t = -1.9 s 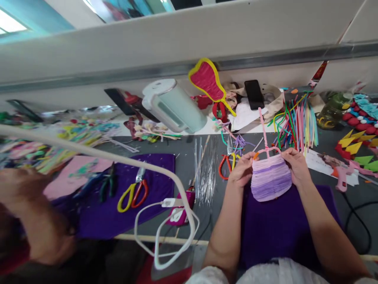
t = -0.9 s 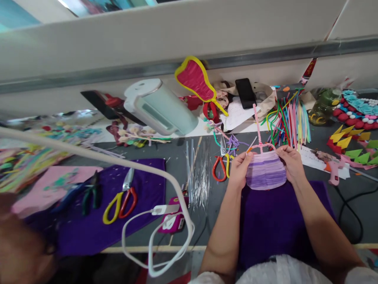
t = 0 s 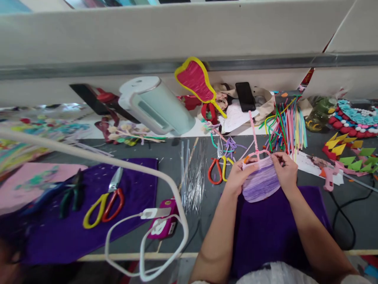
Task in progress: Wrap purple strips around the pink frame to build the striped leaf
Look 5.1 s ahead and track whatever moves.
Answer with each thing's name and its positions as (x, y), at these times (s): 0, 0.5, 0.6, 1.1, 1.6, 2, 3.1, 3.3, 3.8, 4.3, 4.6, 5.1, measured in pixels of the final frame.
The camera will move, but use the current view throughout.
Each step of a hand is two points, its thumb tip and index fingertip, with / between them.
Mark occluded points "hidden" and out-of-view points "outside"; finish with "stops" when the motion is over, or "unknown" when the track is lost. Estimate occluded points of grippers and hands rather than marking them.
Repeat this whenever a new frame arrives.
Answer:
purple striped leaf on pink frame: (260, 177) (260, 179) (260, 180) (261, 185) (260, 182) (261, 183) (263, 186) (262, 183) (261, 181) (262, 181) (264, 183) (264, 177)
left hand: (261, 167)/(260, 162) (261, 167)/(260, 165) (261, 168)/(260, 166) (260, 169)/(259, 165) (262, 167)/(260, 167) (261, 169)/(260, 166) (261, 170)/(260, 168) (261, 169)/(260, 166) (261, 167)/(260, 165) (262, 167)/(259, 165) (261, 168)/(260, 165) (240, 150)/(255, 154)
right hand: (273, 157)/(271, 156) (269, 159)/(270, 158) (270, 160)/(271, 159) (271, 164)/(271, 153) (271, 159)/(274, 150) (273, 160)/(275, 151) (273, 160)/(274, 164) (272, 158)/(274, 161) (273, 157)/(273, 160) (272, 158)/(271, 160) (272, 161)/(273, 163) (272, 164)/(271, 161)

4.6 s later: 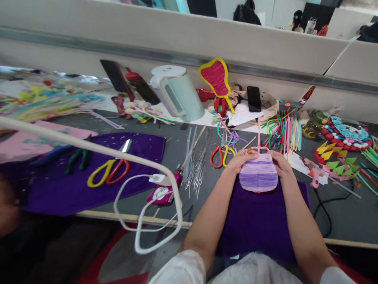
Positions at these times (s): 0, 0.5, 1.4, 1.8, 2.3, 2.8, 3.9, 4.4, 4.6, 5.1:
purple striped leaf on pink frame: (259, 171) (259, 167) (233, 146) (226, 145) (249, 147) (258, 146) (256, 157) (266, 171) (270, 177) (260, 168)
light purple pipe cleaner strip: (249, 143) (249, 143) (249, 143) (249, 143) hidden hidden hidden (247, 145) (249, 145) (279, 143)
left hand: (259, 157)/(257, 156) (242, 140)/(254, 147) (240, 141)/(242, 142) (240, 144)/(239, 144) (243, 143)/(243, 143) (247, 145)/(245, 146) (248, 146)/(254, 142) unknown
right hand: (269, 153)/(269, 156) (268, 156)/(268, 155) (262, 157)/(257, 157) (262, 153)/(258, 156) (268, 150)/(259, 149) (272, 148)/(269, 150) (272, 149)/(267, 154) (262, 159)/(262, 157) (257, 155)/(259, 154) (297, 137)/(297, 138)

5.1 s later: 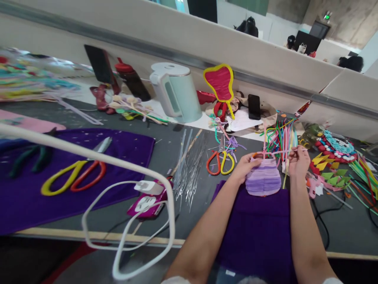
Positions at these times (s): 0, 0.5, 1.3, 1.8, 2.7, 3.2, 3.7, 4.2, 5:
light purple pipe cleaner strip: (279, 152) (275, 154) (264, 157) stops
left hand: (264, 161)/(264, 155) (260, 157)/(260, 153) (261, 163)/(255, 150) (260, 160)/(255, 154) (258, 157)/(259, 158) (260, 157)/(262, 159) (259, 157)/(260, 155) (261, 160)/(264, 159) (263, 162)/(264, 156)
right hand: (299, 147)/(299, 148) (289, 150)/(287, 151) (275, 153)/(275, 157) (273, 155)/(273, 158) (272, 155)/(271, 158) (272, 155)/(272, 158) (271, 156)/(270, 155) (265, 158)/(261, 155) (267, 158)/(264, 158)

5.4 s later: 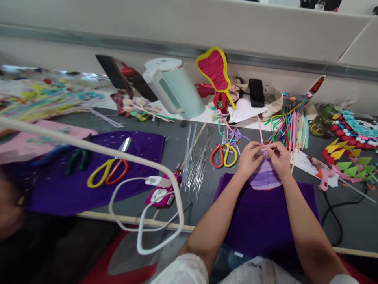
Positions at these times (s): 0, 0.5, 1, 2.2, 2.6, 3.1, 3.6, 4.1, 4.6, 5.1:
left hand: (264, 155)/(267, 148) (265, 155)/(267, 148) (264, 151)/(266, 151) (266, 154)/(267, 155) (258, 150)/(259, 153) (259, 152)/(256, 154) (264, 150)/(262, 148) (263, 149)/(260, 149) (263, 150)/(261, 149) (259, 146)/(257, 147)
right hand: (268, 149)/(267, 150) (271, 147)/(270, 149) (269, 147)/(269, 147) (269, 150)/(267, 150) (277, 145)/(275, 146) (275, 144)/(275, 146) (274, 144)/(274, 146) (272, 146)/(273, 147) (273, 145)/(274, 148) (278, 143)/(279, 146)

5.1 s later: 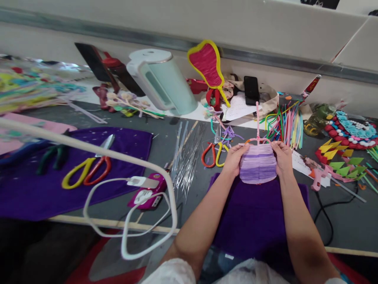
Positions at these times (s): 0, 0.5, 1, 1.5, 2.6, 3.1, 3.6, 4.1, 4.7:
left hand: (252, 146)/(251, 147) (248, 143)/(250, 145) (248, 144)/(253, 144) (253, 149)/(251, 149) (253, 150)/(250, 152) (253, 149)/(250, 151) (253, 149)/(249, 152) (258, 151)/(256, 150) (258, 151)/(257, 150)
right hand: (272, 143)/(273, 146) (271, 144)/(273, 146) (269, 145)/(271, 147) (265, 146)/(266, 148) (262, 147)/(263, 149) (264, 146)/(263, 146) (264, 145)/(270, 143) (266, 145)/(267, 147) (266, 146)/(267, 148)

